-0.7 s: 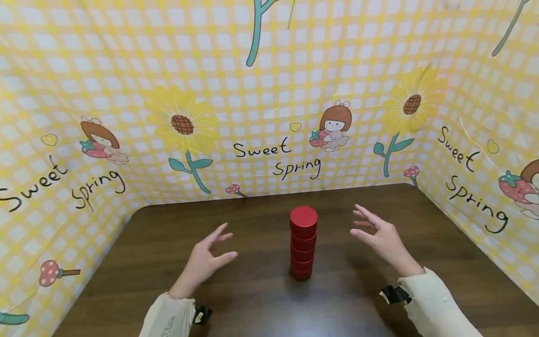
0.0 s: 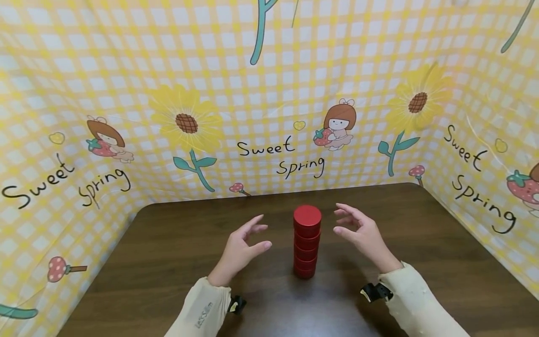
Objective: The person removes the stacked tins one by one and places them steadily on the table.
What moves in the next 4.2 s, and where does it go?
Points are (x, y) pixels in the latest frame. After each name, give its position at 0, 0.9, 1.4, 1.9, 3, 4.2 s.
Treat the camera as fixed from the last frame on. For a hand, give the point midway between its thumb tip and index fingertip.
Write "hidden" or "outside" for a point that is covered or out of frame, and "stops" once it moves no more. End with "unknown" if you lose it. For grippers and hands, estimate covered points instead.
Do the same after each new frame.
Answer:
red round tin: (307, 221) (307, 221) (307, 221) (307, 219) (311, 218) (333, 215)
left hand: (260, 227) (282, 227) (292, 228) (297, 228) stops
right hand: (325, 216) (306, 215) (299, 215) (297, 215) (301, 213) (322, 211)

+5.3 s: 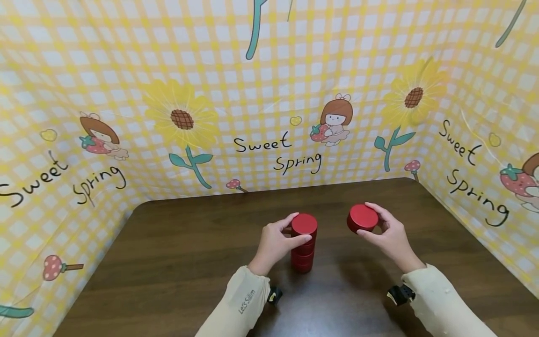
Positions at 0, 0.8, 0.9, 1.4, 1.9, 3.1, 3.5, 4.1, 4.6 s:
red round tin: (362, 219) (358, 229) (358, 230) (355, 236) (353, 241) (349, 252) (347, 251) (345, 252) (346, 255)
right hand: (351, 216) (346, 228) (346, 229) (343, 234) (341, 240) (337, 249) (335, 249) stops

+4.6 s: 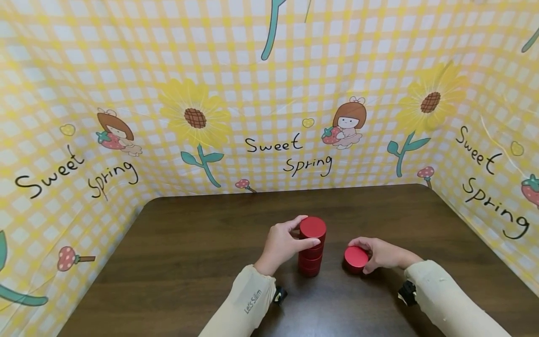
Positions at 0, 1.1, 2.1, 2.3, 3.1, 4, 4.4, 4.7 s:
red round tin: (312, 232) (312, 232) (312, 232) (312, 232) (313, 232) (325, 230) (341, 229) (347, 233)
left hand: (304, 226) (304, 225) (304, 234) (305, 237) stops
right hand: (344, 258) (341, 238) (307, 223) (304, 227) (302, 231) (312, 228) (327, 229) (334, 232)

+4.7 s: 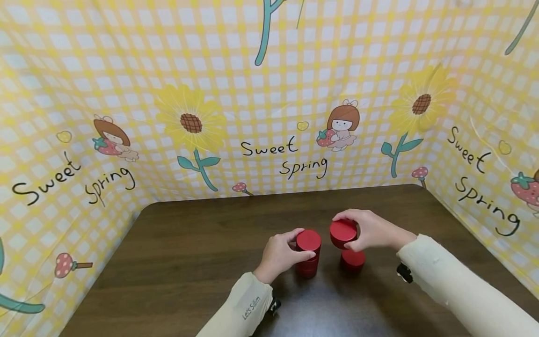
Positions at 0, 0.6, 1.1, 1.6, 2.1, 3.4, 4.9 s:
red round tin: (343, 233) (357, 236) (369, 238) (375, 237) (376, 238) (376, 248) (373, 254)
right hand: (330, 232) (343, 236) (356, 238) (361, 237) (363, 237) (363, 247) (362, 255)

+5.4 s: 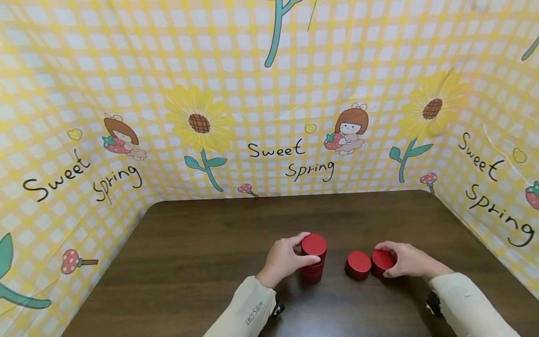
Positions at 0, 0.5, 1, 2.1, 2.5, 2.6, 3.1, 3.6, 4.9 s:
red round tin: (314, 249) (314, 249) (314, 249) (314, 249) (314, 249) (314, 249) (319, 246) (332, 243) (390, 244)
left hand: (306, 244) (306, 244) (301, 239) (302, 253) stops
right hand: (369, 261) (367, 253) (351, 240) (305, 242) (303, 245) (303, 245) (308, 242) (320, 241) (375, 241)

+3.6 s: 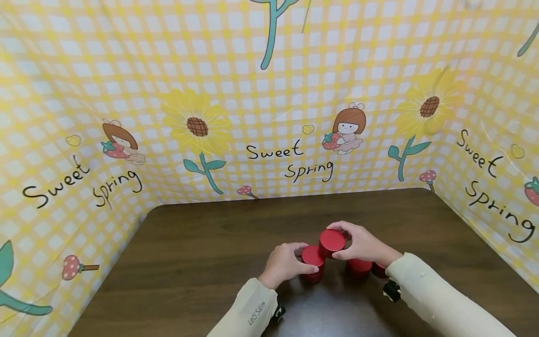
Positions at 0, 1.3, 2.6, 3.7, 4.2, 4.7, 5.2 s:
red round tin: (332, 243) (390, 243) (412, 246) (410, 256) stops
right hand: (319, 241) (375, 240) (398, 244) (396, 253) stops

